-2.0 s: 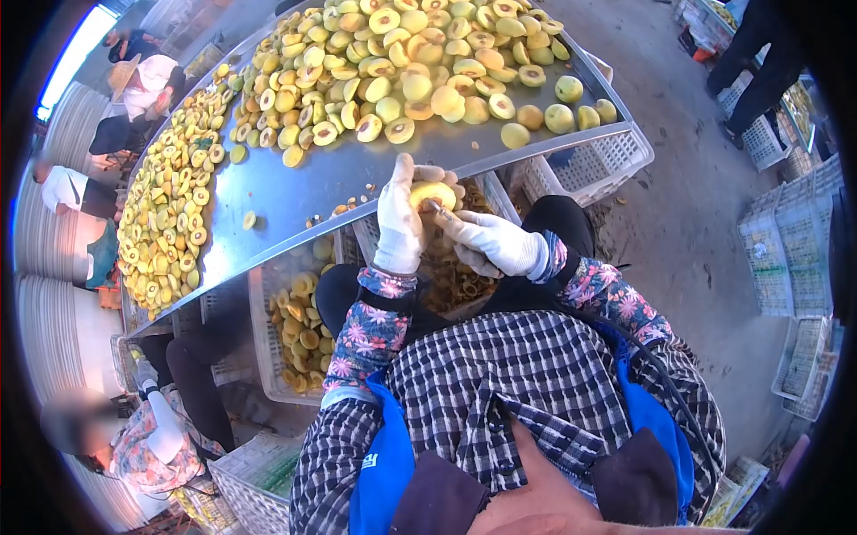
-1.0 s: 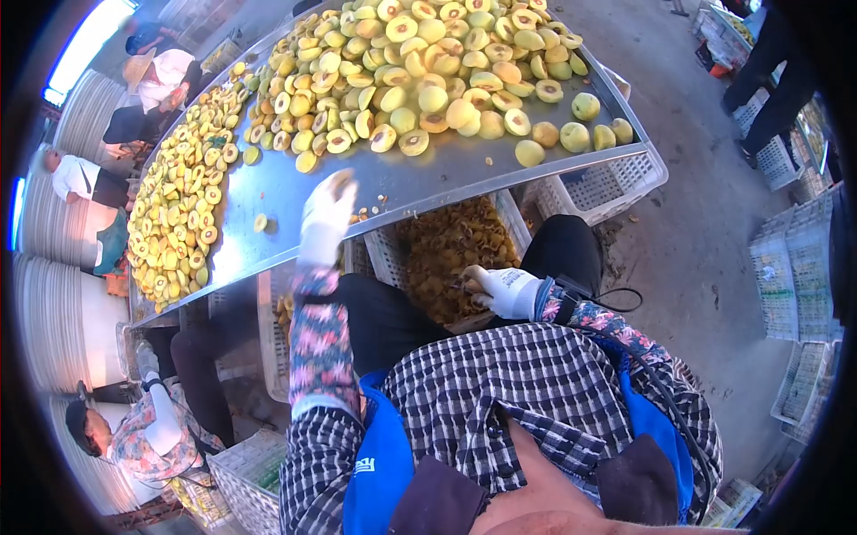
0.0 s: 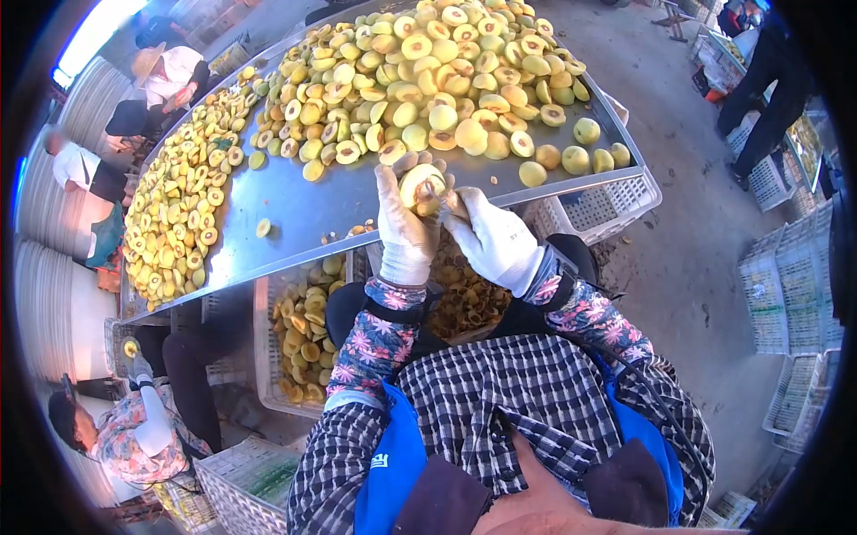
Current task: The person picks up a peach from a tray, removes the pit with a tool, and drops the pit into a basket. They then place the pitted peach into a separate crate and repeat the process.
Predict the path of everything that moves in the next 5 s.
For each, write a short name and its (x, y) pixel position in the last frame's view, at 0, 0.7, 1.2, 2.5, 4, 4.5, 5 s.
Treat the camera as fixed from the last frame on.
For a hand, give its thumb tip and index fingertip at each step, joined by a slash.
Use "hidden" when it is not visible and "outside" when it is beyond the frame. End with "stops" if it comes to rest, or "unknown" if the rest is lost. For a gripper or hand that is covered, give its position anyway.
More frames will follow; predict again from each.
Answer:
pitting tool: (449, 202) (450, 216) (455, 229) (476, 302) (454, 198) (460, 227) (452, 225)
yellow peach half: (422, 187) (433, 200) (443, 213) hidden hidden hidden hidden
yellow peach half: (392, 151) (392, 151) (392, 151) (392, 145) (433, 182) (449, 207) (445, 210)
left hand: (374, 168)/(410, 158) (395, 182)/(420, 176) (411, 176)/(441, 188) (398, 151)/(391, 136) (403, 168)/(435, 161) (429, 175)/(453, 183) (415, 170)/(444, 182)
right hand: (452, 223)/(460, 197) (451, 240)/(461, 222) (460, 244)/(452, 257) (481, 315)/(468, 303) (454, 222)/(463, 202) (457, 241)/(457, 229) (466, 227)/(459, 257)

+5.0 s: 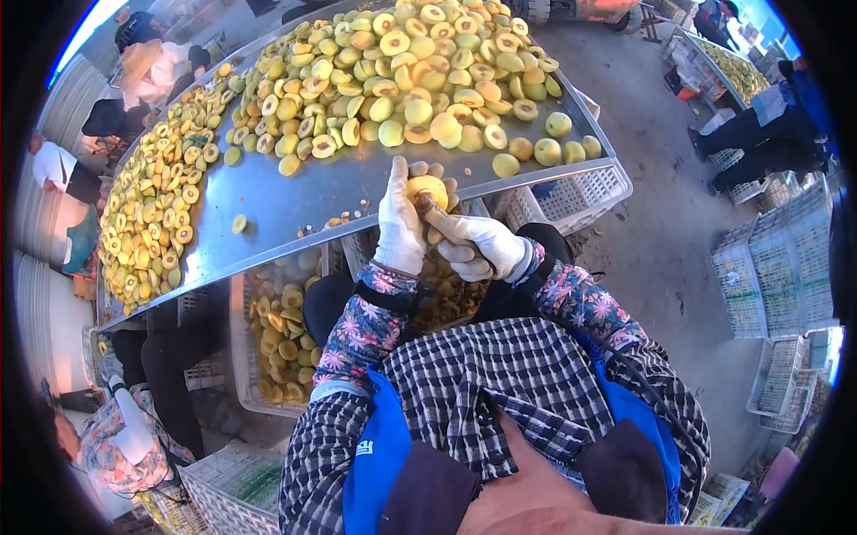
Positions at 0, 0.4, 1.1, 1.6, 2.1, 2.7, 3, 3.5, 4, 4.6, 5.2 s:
pitting tool: (431, 210) (444, 256) (448, 225) (451, 199) (429, 205) (435, 209) (451, 217) (464, 238) (451, 253) (452, 277) (468, 253)
yellow peach half: (426, 194) (316, 229) hidden hidden hidden hidden hidden hidden hidden hidden hidden
yellow peach half: (445, 127) (445, 127) (439, 136) (414, 175) (418, 185) (432, 188) (446, 193) (456, 209) (423, 213) hidden hidden
yellow peach half: hidden hidden hidden (451, 138) (451, 138) (451, 138) (451, 138) (451, 138) (451, 138) (451, 138) (421, 130)
left hand: (394, 158)/(422, 171) (304, 205)/(313, 207) (436, 128)/(440, 114) (386, 157)/(417, 149) (380, 165)/(417, 164) (400, 170)/(422, 163) (418, 172)/(434, 169) (440, 190)/(452, 189) (405, 193)/(417, 190) (362, 191)/(353, 166) (417, 127)/(429, 118)
right hand: (445, 212)/(438, 242) (455, 265)/(452, 280) (445, 312)/(431, 295) (456, 220)/(461, 193) (433, 228)/(441, 210) (450, 211)/(437, 238) (463, 214)/(455, 242) (474, 231)/(464, 255) (470, 261)/(456, 285) (458, 297)/(443, 270) (471, 269)/(467, 255)

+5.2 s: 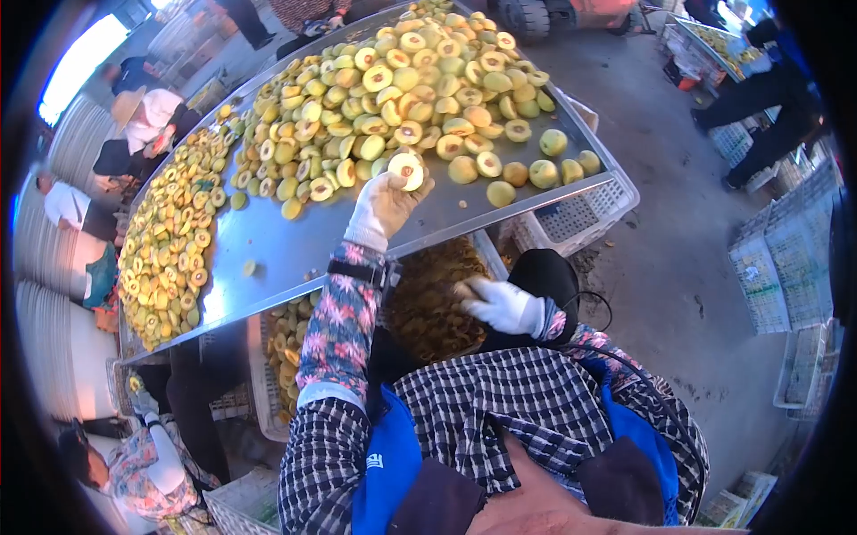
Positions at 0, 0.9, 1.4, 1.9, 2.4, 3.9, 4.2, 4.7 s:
pitting tool: (463, 290) (423, 251) (426, 258) (464, 316) (455, 317) (435, 252) (447, 267) (444, 262)
yellow peach half: (406, 171) (407, 232) (420, 233) hidden hidden hidden hidden hidden
yellow-green peach half: (405, 161) (405, 161) (405, 161) (405, 161) (407, 161) (418, 237) (433, 251) (435, 241)
left hand: (401, 169)/(414, 157) (378, 210)/(401, 210) (388, 203)/(415, 207) (304, 283)/(307, 280) (413, 173)/(399, 147) (400, 220)/(418, 214) (432, 219)/(447, 234) (414, 212)/(429, 222)
right hand: (466, 307)/(464, 291) (426, 271)/(432, 249) (441, 260)/(437, 291) (466, 328)/(473, 315) (457, 335)/(454, 319) (436, 272)/(433, 257) (447, 279)/(442, 284) (453, 270)/(443, 286)

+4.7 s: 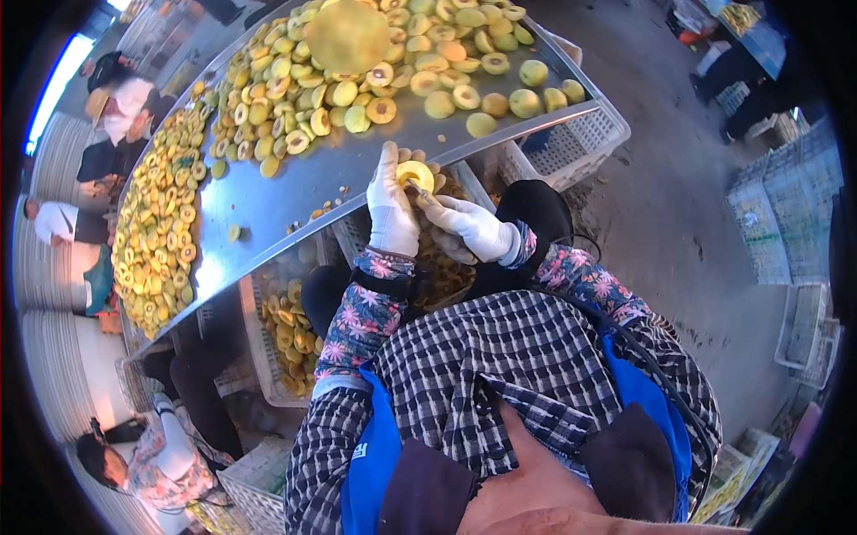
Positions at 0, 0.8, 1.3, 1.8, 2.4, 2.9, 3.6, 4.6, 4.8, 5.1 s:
pitting tool: (422, 197) (433, 258) (435, 258) (442, 211) (429, 174) (429, 185) (439, 189) (446, 193) (434, 199) (435, 234)
orange-yellow peach half: (382, 110) (382, 110) (392, 129) (373, 148) (404, 166) (412, 170) (422, 174) (435, 170) (398, 185) (338, 207)
left hand: (386, 147)/(404, 157) (341, 140)/(335, 128) (400, 135)/(383, 118) (338, 134)/(372, 125) (368, 142)/(401, 137) (389, 145)/(409, 145) (405, 143)/(421, 150) (429, 150)/(433, 154) (390, 161)/(396, 164) (343, 203)/(327, 190)
right hand: (431, 203)/(423, 222) (443, 273)/(429, 253) (447, 274)/(431, 255) (443, 234)/(435, 208) (432, 195)/(440, 169) (434, 206)/(437, 167) (447, 194)/(441, 223) (459, 191)/(452, 215) (450, 200)/(445, 229) (440, 256)/(427, 236)

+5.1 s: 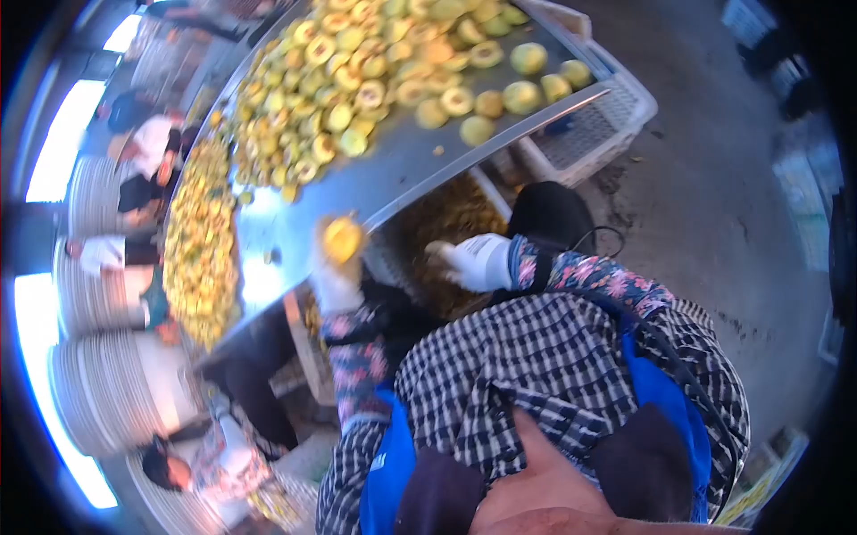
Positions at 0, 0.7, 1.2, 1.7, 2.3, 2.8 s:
pitting tool: (438, 251) (578, 137) (599, 193) (663, 240) (666, 233) (668, 227)
white plastic crate with blue bag: (589, 123) (584, 98) (598, 125) (629, 158) stops
left hand: (345, 236)/(331, 224) (358, 188)/(354, 182) (391, 174)/(394, 175) (396, 174)/(399, 176) stops
right hand: (443, 274)/(432, 254) (581, 157)/(582, 147) (603, 199)/(608, 195) (658, 243)/(665, 234) (660, 236)/(666, 231) (662, 230)/(669, 228)

